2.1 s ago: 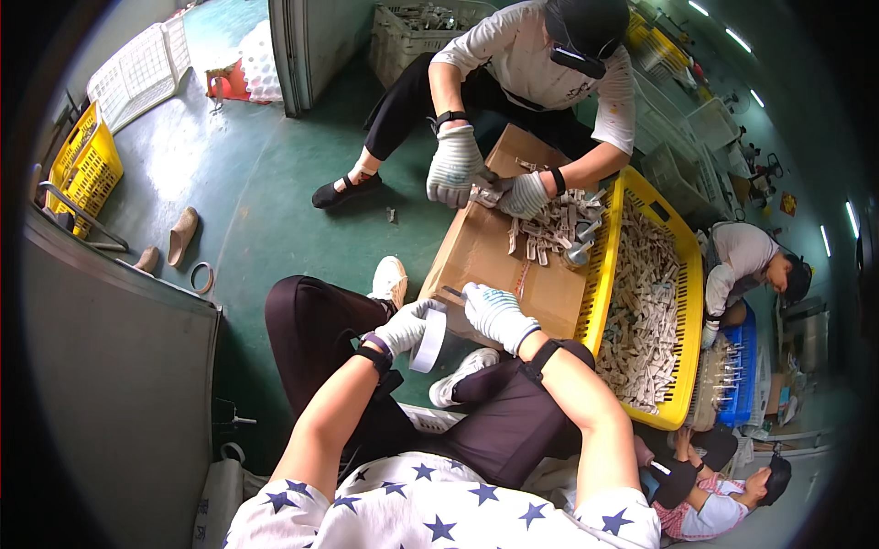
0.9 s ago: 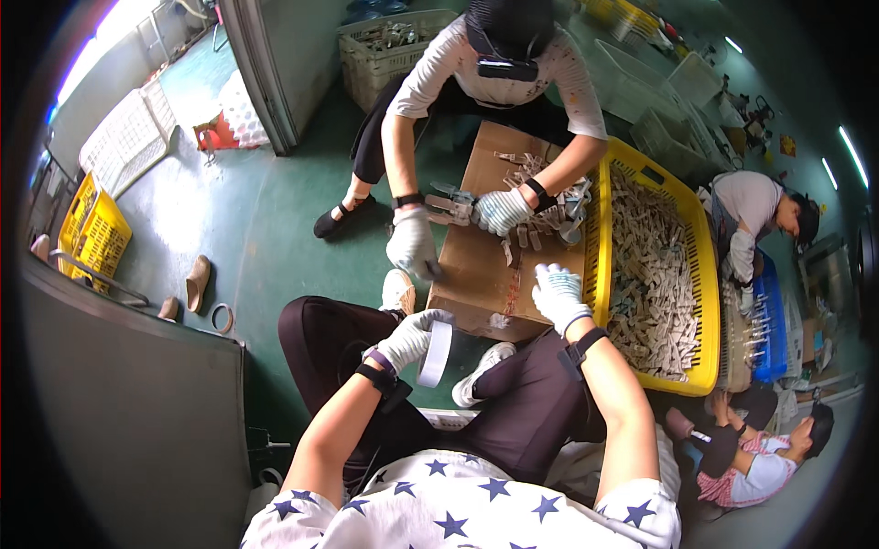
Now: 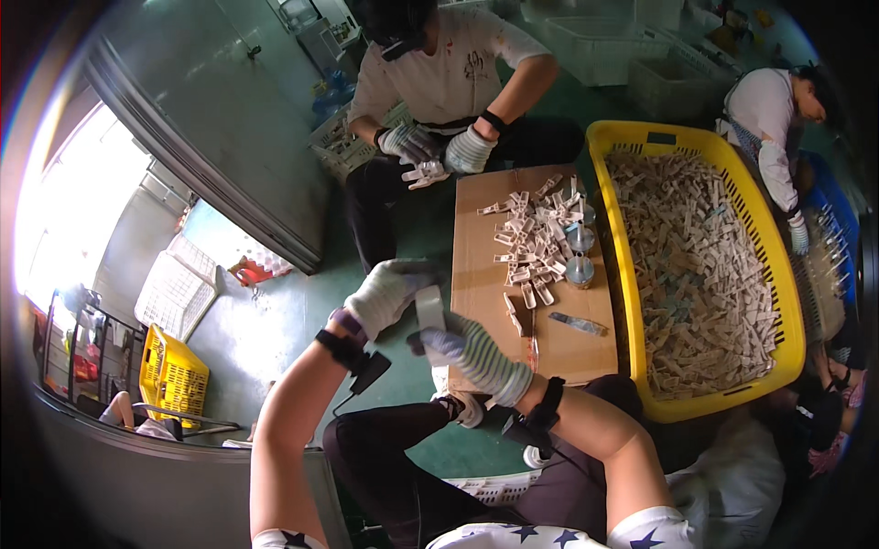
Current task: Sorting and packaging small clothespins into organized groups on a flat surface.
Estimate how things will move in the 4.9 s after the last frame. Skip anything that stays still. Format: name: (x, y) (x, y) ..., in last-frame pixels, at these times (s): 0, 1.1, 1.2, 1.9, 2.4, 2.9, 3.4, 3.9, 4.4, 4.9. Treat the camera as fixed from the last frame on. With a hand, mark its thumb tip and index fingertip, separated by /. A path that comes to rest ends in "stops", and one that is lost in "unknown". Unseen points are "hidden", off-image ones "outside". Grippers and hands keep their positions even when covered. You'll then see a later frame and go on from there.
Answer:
roll of clear tape: (431, 324) (445, 320) (449, 319) (448, 438) (450, 442) (463, 425) (473, 414) (490, 407) (480, 409) (469, 411)
left hand: (431, 275)/(437, 270) (446, 206)/(441, 202) (448, 204)/(444, 205) (400, 328)/(402, 325) (391, 366)/(393, 355) (391, 348)/(395, 338) (412, 357)/(409, 341) (467, 418)/(465, 416) (478, 458)/(480, 441) (452, 431)/(450, 424)
right hand: (429, 336)/(412, 334) (433, 352)/(425, 336) (438, 350)/(426, 334) (432, 449)/(433, 448) (442, 439)/(438, 438) (460, 414)/(456, 422) (470, 405)/(469, 406) (494, 395)/(493, 388) (406, 485)/(411, 447) (475, 410)/(489, 394)

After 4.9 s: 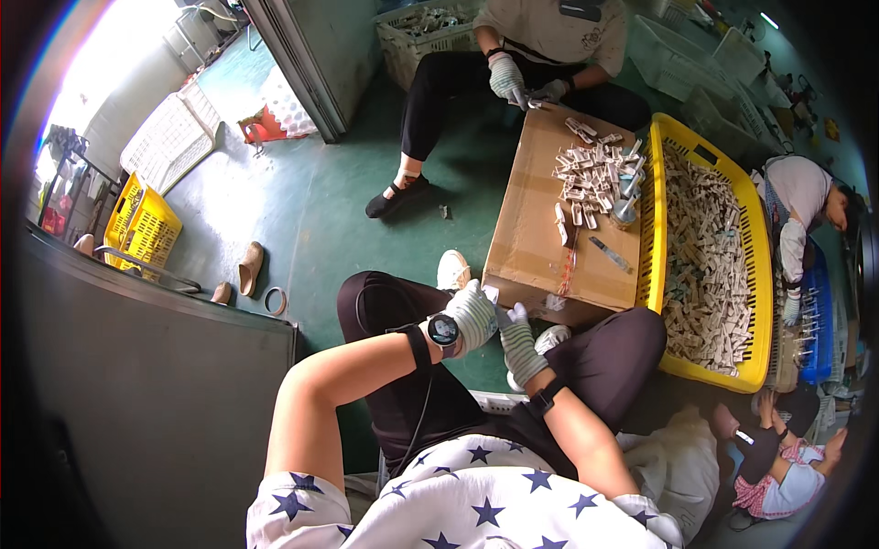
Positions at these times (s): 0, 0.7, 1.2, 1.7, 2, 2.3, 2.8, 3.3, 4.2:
roll of clear tape: (490, 305) (471, 310) (476, 322) (470, 329) (473, 331) (472, 330) (473, 326) stops
left hand: (475, 318)/(473, 310) (471, 292)/(471, 263) (473, 314)/(488, 295) (469, 317)/(494, 308) (474, 321)/(492, 308) (479, 319)/(490, 305) (479, 311)/(487, 303) (477, 301)/(482, 292) (479, 307)/(485, 294)
right hand: (494, 306)/(503, 298) (461, 315)/(465, 309) (479, 314)/(474, 316) (479, 315)/(468, 316) (478, 317)/(468, 322) (495, 325)/(490, 323) (639, 255)/(630, 251) stops

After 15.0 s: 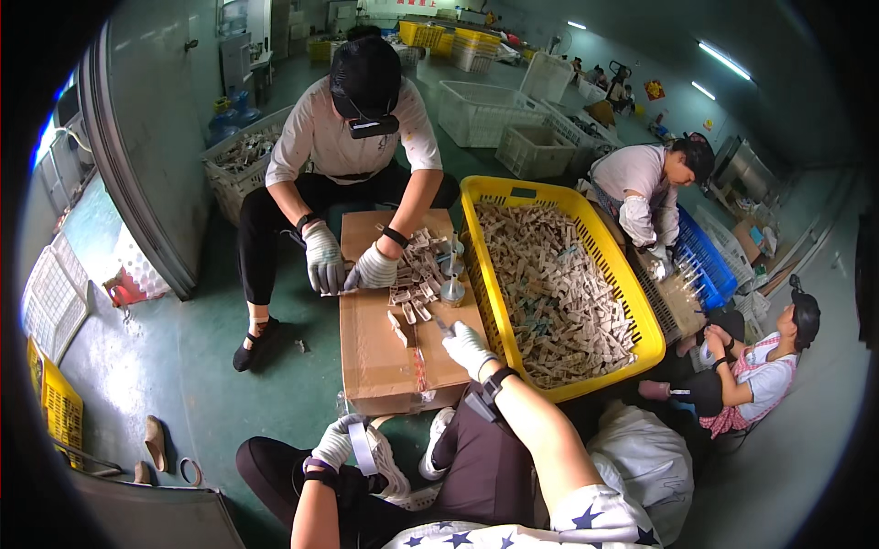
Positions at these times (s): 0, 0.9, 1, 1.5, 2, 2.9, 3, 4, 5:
roll of clear tape: (360, 446) (355, 453) (357, 453) (355, 445) (361, 446) (368, 449) (367, 450) (352, 458) (335, 371)
flat metal cutting blade: (444, 327) (417, 368) (419, 367) (416, 367) (421, 367) (364, 401) (363, 403) hidden (438, 350)
left hand: (359, 427)/(361, 419) (356, 426)/(360, 427) (357, 425)/(361, 426) (350, 416)/(356, 417) (364, 422)/(364, 417) (373, 432)/(369, 421) (372, 432)/(369, 421) (354, 432)/(364, 431) (318, 324)/(327, 314)
right hand: (446, 339)/(449, 336) (417, 383)/(416, 381) (418, 382)/(417, 380) (417, 383)/(418, 380) (421, 383)/(420, 379) (373, 402)/(373, 399) (373, 403)/(371, 399) (393, 380)/(392, 377) (337, 377)/(318, 376)

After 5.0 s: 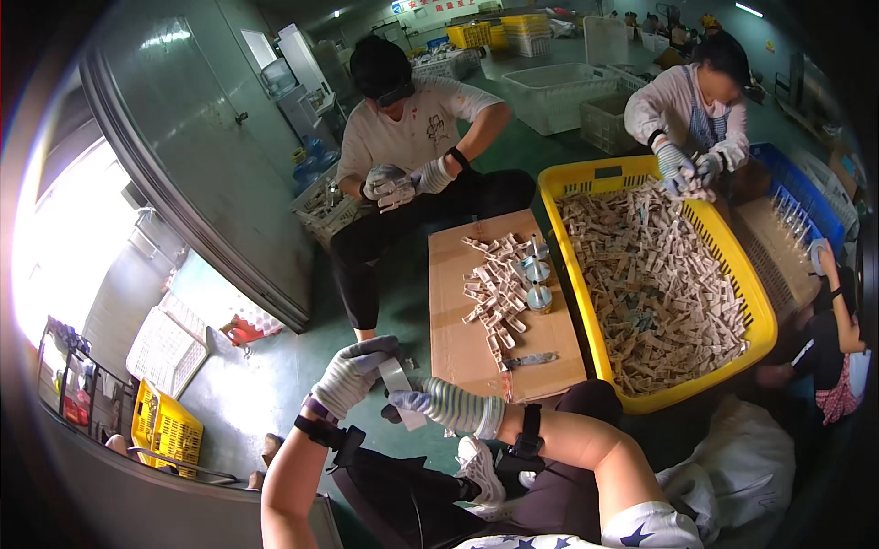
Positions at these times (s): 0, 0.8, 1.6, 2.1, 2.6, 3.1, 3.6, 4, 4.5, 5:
roll of clear tape: (401, 394) (423, 356) (431, 339) (435, 332) (443, 448) (445, 448) (453, 451) (458, 448) (454, 451) (461, 445)
left hand: (383, 353)/(395, 342) (417, 252)/(411, 246) (415, 254)/(415, 261) (401, 249)/(411, 252) (399, 372)/(392, 359) (421, 424)/(418, 413) (439, 425)/(438, 414) (441, 424)/(438, 414) (443, 424)/(440, 414) (446, 426)/(442, 403)
right hand: (398, 400)/(388, 398) (419, 386)/(406, 370) (428, 361)/(411, 354) (432, 350)/(416, 347) (432, 455)/(431, 461) (440, 445)/(435, 450) (449, 447)/(445, 451) (453, 446)/(450, 447) (451, 443)/(445, 448) (455, 438)/(450, 444)

